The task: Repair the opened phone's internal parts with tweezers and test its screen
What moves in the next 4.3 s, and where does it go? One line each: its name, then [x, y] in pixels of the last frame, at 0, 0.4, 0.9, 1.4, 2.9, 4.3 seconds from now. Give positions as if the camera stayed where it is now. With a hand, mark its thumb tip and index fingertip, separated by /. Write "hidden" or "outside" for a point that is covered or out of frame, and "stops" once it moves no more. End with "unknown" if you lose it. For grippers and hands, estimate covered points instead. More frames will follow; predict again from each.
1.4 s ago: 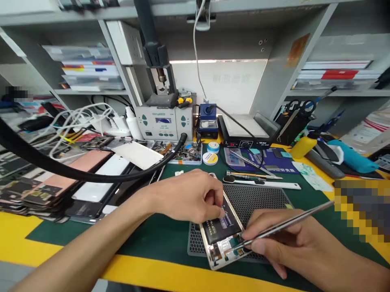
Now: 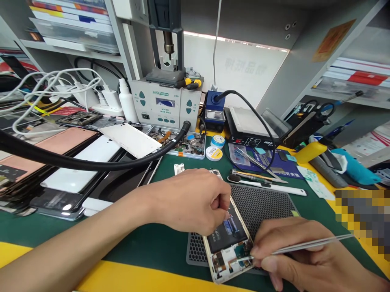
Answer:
metal tweezers: [296, 247] [298, 251] [301, 253] [302, 254] [304, 253] [311, 203]
right hand: [258, 263]/[253, 272] [264, 269]/[253, 268] [265, 274]/[258, 279] [265, 271]/[256, 273] [264, 267]/[258, 276] [269, 205]/[275, 216]

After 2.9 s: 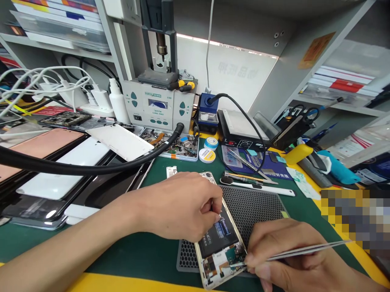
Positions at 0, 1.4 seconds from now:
metal tweezers: [291, 254] [297, 204]
right hand: [254, 270]/[248, 279] [259, 207]/[265, 217]

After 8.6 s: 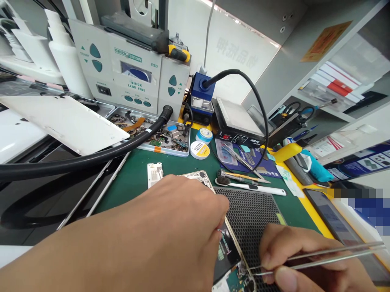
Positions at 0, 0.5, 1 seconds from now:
left hand: [209, 222]/[207, 247] [209, 222]/[204, 245] [200, 232]/[203, 244]

